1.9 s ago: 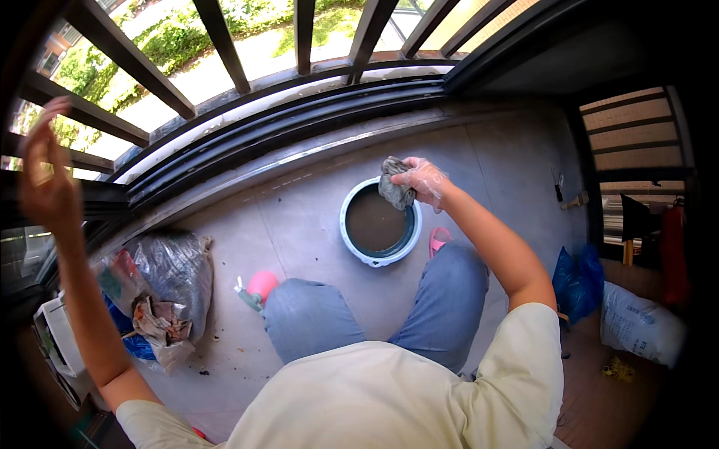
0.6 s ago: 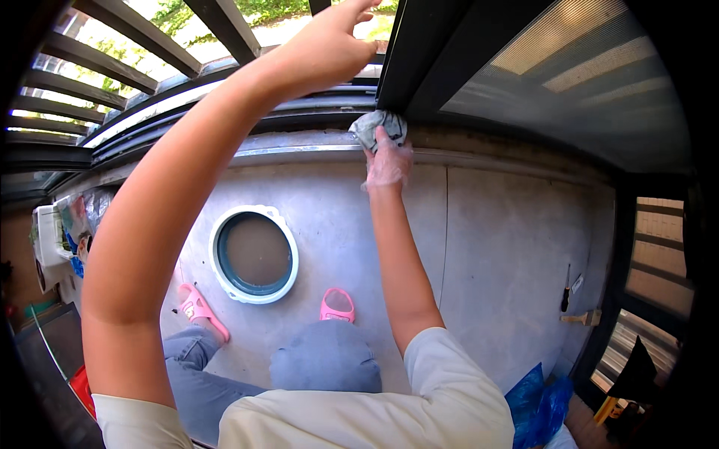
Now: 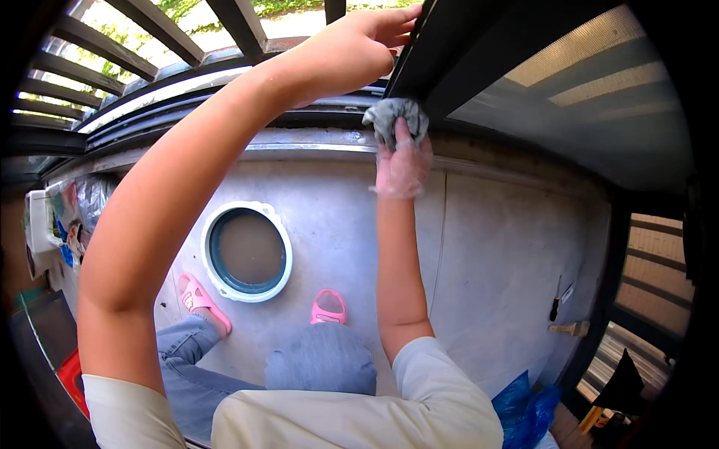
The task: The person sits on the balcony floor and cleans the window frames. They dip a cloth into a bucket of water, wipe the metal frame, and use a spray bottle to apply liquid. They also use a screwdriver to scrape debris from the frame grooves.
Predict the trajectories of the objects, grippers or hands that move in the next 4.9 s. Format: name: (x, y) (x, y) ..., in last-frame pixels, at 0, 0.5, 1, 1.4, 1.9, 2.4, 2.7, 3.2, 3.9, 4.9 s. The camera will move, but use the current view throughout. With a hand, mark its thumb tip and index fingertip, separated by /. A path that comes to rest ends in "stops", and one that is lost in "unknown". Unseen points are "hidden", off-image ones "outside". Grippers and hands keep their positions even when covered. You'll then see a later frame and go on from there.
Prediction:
grey-green cloth: (395, 119) (339, 207) (319, 214) (331, 229) (337, 240) (287, 231) (253, 271) (168, 298) hidden (189, 268)
pink spray bottle: (141, 255) (141, 255) (141, 255) (141, 255) (141, 255) (141, 255) (141, 255) (141, 255) (152, 256) (355, 196)
black-framed sliding window panel: (539, 90) (515, 81) (527, 74) (536, 91) (544, 106) stops
left hand: (405, 62)/(435, 11) (359, 80)/(402, 31) (379, 157)/(372, 94) (400, 157)/(403, 97) (246, 233)/(257, 231) (262, 255)/(265, 236) (248, 277)/(253, 263) (166, 285)/(166, 288) (141, 257)/(137, 257) (201, 247)/(202, 243)
right hand: (397, 128)/(408, 118) (342, 211)/(346, 193) (327, 223)/(328, 218) (340, 246)/(342, 242) (339, 242)/(342, 232) (288, 237)/(289, 231) (280, 259)/(279, 252) (310, 240)/(314, 230) (221, 255)/(205, 228) (362, 160)/(363, 137)

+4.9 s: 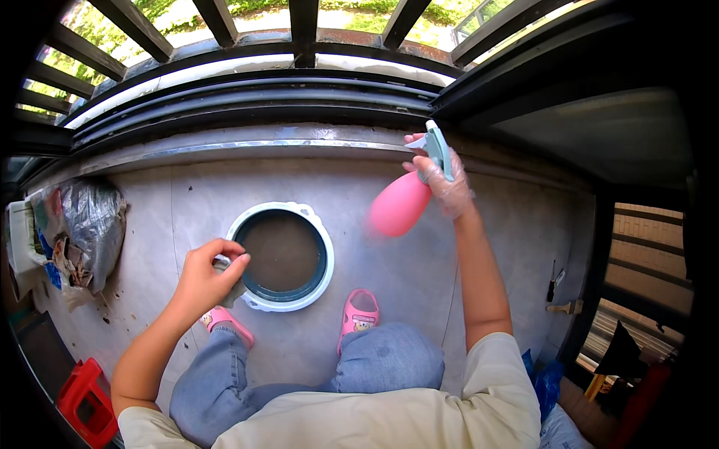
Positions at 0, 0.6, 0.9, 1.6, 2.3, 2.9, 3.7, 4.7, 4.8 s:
grey-green cloth: (229, 285) (225, 305) (225, 305) (212, 305) (199, 291) (195, 291) (164, 321) (151, 332) (151, 333)
pink spray bottle: (407, 195) (439, 188) (442, 187) (432, 188) (401, 182) (330, 180) (227, 154) (119, 146) (112, 150)
left hand: (243, 259)/(241, 254) (225, 274)/(227, 275) (227, 274)/(230, 275) (215, 274)/(218, 275) (198, 261)/(203, 262) (194, 262)/(199, 262) (158, 296)/(164, 292) (143, 310)/(149, 306) (142, 310)/(149, 306)
right hand: (419, 161)/(416, 138) (435, 140)/(429, 131) (437, 139)/(432, 131) (426, 144)/(424, 131) (386, 136)/(383, 125) (308, 132)/(308, 121) (187, 131)/(193, 115) (90, 139)/(90, 141) (84, 141)/(84, 144)

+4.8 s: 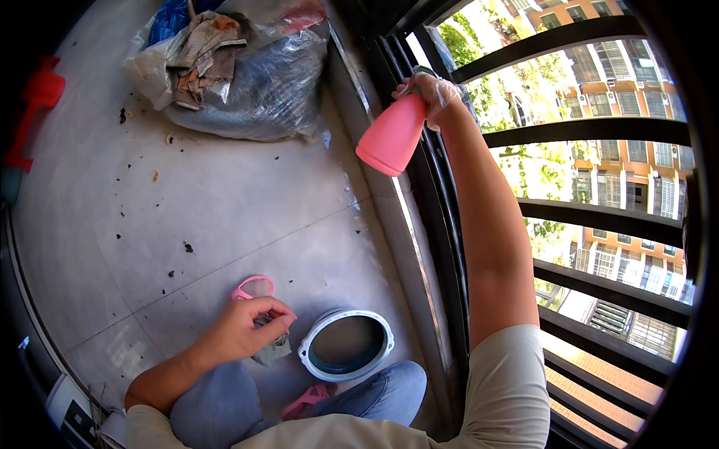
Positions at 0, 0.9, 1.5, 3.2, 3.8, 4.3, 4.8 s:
grey-green cloth: (271, 345) (276, 348) (281, 357) (320, 356) (319, 353) (321, 355) (345, 366)
pink spray bottle: (395, 130) (407, 124) (427, 301) (429, 366) (426, 369) (418, 370) (393, 409)
left hand: (289, 322)/(291, 319) (297, 328)/(299, 324) (298, 335)/(301, 334) (341, 332)/(341, 334) (340, 329)/(339, 331) (341, 332)/(339, 334) (355, 362)/(358, 351)
right hand: (407, 80)/(406, 83) (417, 77)/(416, 78) (453, 267)/(455, 263) (457, 356)/(459, 356) (455, 359)/(456, 357) (439, 358)/(444, 352) (408, 411)/(414, 412)

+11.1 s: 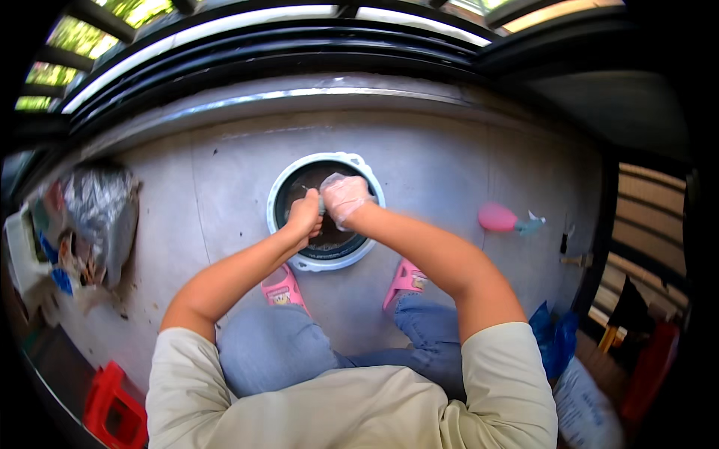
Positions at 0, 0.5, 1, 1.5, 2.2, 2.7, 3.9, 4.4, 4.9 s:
grey-green cloth: (321, 203) (298, 217) (304, 192) (343, 162) hidden hidden (395, 164) (316, 207) (322, 215)
black and yellow screwdriver: (564, 239) (564, 239) (564, 239) (564, 239) (565, 250) (571, 253) (461, 338) (532, 284) (336, 169)
wooden paintbrush: (577, 260) (577, 260) (577, 260) (577, 260) (577, 260) (576, 260) (461, 320) (483, 314) (483, 314)
left hand: (309, 188)/(318, 213) (302, 217)/(303, 208) (305, 198)/(314, 193) (342, 166)/(347, 165) (360, 163)/(360, 157) (373, 184)/(371, 177) (396, 168)/(397, 165) (326, 189)/(321, 189) (315, 185)/(339, 210)
right hand: (336, 207)/(334, 202) (350, 246)/(349, 239) (504, 248)/(501, 244) (548, 246)/(551, 244) (556, 250)/(560, 251) (560, 256)/(559, 259) (453, 350)/(457, 342) (509, 290)/(510, 289) (355, 209)/(355, 182)

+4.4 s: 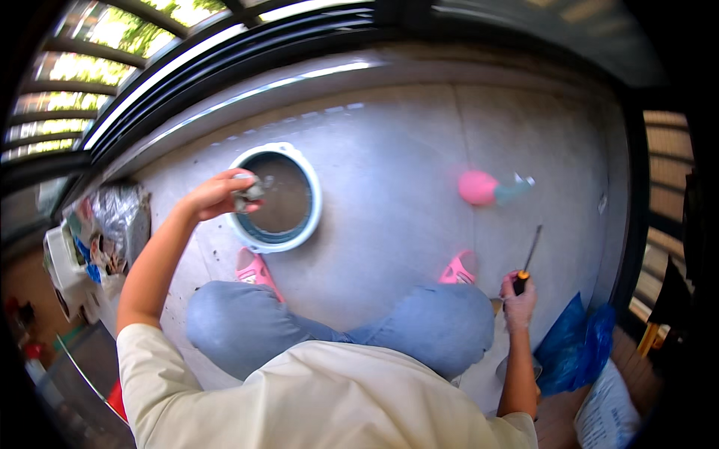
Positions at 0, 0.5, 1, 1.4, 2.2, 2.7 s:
grey-green cloth: (248, 192) (216, 193) (181, 161) (189, 179) (262, 117) (285, 135)
black and yellow screwdriver: (525, 269) (183, 154) (157, 143) (197, 134) (322, 50) (296, 77)
left hand: (252, 175)/(256, 177) (210, 171)/(228, 188) (179, 179)/(192, 159) (170, 174)/(175, 168) (252, 87)/(258, 98) (282, 108)/(296, 118)
right hand: (503, 279)/(506, 277) (223, 183)/(232, 162) (186, 171)/(186, 145) (223, 167)/(224, 153) (316, 78)/(324, 65) (299, 117)/(307, 104)

